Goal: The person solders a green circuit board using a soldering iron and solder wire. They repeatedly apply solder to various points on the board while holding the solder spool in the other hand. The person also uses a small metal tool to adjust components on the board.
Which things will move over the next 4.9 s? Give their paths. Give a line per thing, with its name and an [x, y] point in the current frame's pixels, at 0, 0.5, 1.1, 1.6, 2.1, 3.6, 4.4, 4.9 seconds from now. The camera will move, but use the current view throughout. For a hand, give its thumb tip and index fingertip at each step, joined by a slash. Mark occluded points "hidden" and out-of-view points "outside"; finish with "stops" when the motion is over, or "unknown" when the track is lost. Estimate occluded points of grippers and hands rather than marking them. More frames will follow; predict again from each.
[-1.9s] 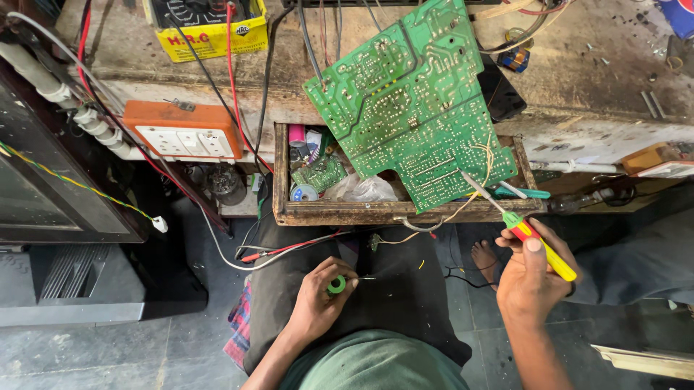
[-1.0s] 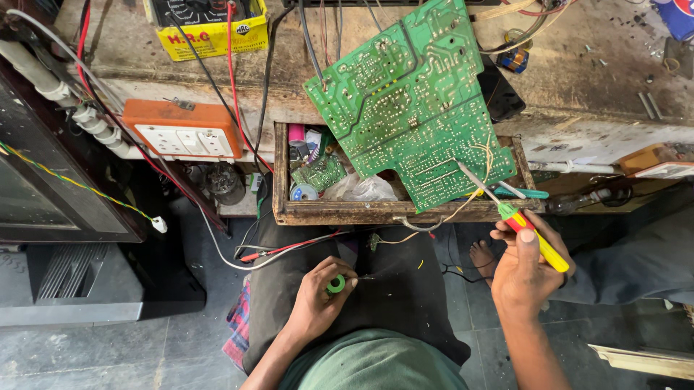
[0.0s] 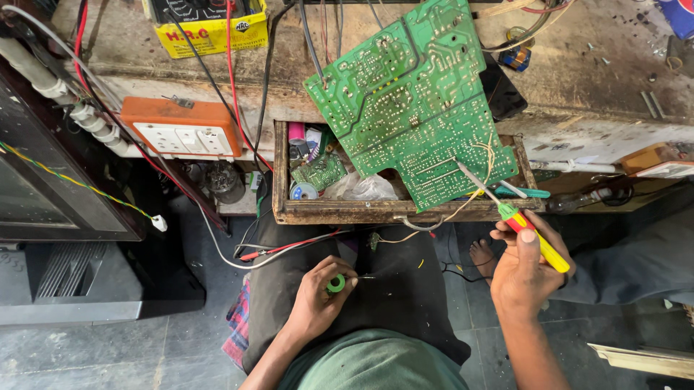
yellow and red soldering iron: [517, 222] [519, 224] [516, 222] [518, 223] [516, 221] [496, 230] outside outside
green solder wire spool: [335, 284] [336, 284] [336, 283] [335, 283] [337, 282] [335, 283] [315, 191] [351, 195]
left hand: [354, 281]/[353, 276] [354, 281]/[354, 276] [355, 281]/[354, 276] [355, 280]/[353, 275] [354, 281]/[353, 276] [352, 282]/[351, 276] [330, 195]/[341, 174] [375, 196]/[375, 177]
right hand: [526, 229]/[525, 214] [531, 232]/[528, 216] [526, 231]/[524, 214] [529, 233]/[528, 215] [527, 229]/[525, 213] [508, 241]/[504, 223] outside outside

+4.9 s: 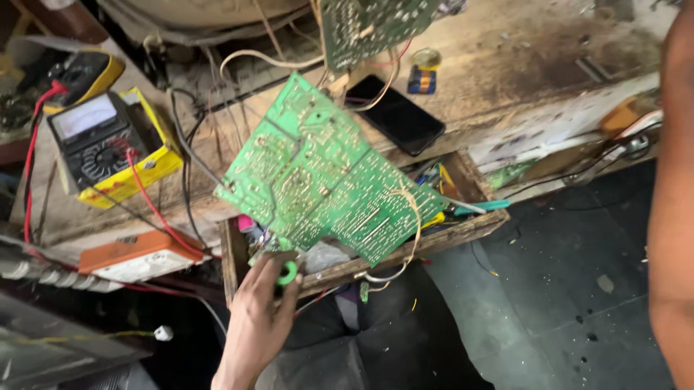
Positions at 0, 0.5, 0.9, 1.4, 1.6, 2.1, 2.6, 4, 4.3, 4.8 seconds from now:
green solder wire spool: [286, 272] [291, 263] [291, 260] [272, 279] stops
metal tweezers: [466, 206] [466, 206] [466, 206] [452, 199] [446, 196] [429, 188] [416, 308] [372, 276] stops
left hand: [293, 275]/[289, 257] [298, 266]/[293, 248] [299, 266]/[290, 244] outside/[350, 376] outside outside [364, 317]/[368, 307] [345, 274]/[340, 253] [340, 262]/[346, 257] [338, 262]/[346, 261]

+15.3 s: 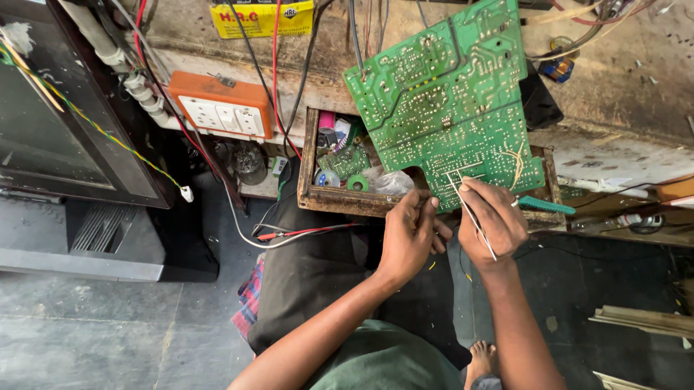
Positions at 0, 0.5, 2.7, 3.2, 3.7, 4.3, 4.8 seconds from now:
metal tweezers: [474, 219] [499, 229] hidden hidden [422, 208] [435, 214] [421, 217]
large green circuit board: [447, 105] [447, 105] [447, 105] [447, 105] [447, 105] [445, 116] [457, 128]
right hand: [462, 190]/[465, 187] [471, 202]/[479, 196] unknown

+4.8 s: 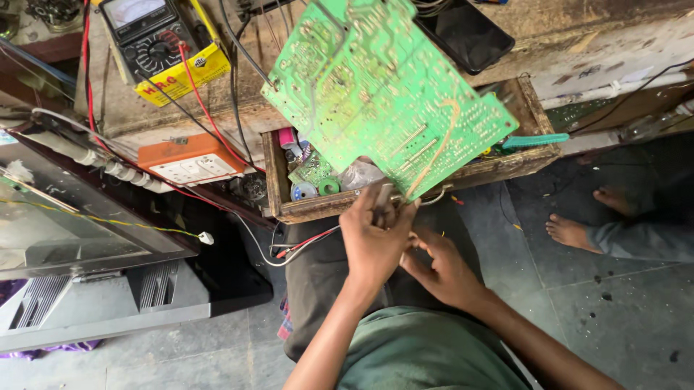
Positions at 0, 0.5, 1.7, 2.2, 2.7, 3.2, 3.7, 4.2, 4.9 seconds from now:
metal tweezers: [383, 199] [355, 196] [464, 216] [477, 221] [484, 210] [507, 236] [595, 168] [514, 223] [430, 281]
large green circuit board: [382, 95] [392, 78] [387, 82] [387, 82] [387, 82] [387, 82] [343, 106] [336, 47] [286, 60]
wooden tool drawer: [410, 160] [410, 160] [410, 160] [410, 160] [410, 160] [410, 160] [410, 160] [411, 148] [421, 183]
left hand: [420, 203]/[398, 185] [413, 205]/[392, 187] [446, 238]/[447, 203] [428, 243]/[429, 240] [419, 230]/[421, 224] [429, 237]/[430, 231] [395, 206]/[359, 186] [347, 184]/[298, 157] [272, 149]/[251, 137]
right hand: [400, 257]/[396, 237] [435, 215]/[434, 193] [435, 237]/[430, 227] [486, 228]/[476, 210] [477, 229]/[477, 208] [496, 248]/[480, 231] [570, 172]/[549, 161] [458, 183]/[438, 157] [446, 275]/[426, 252]

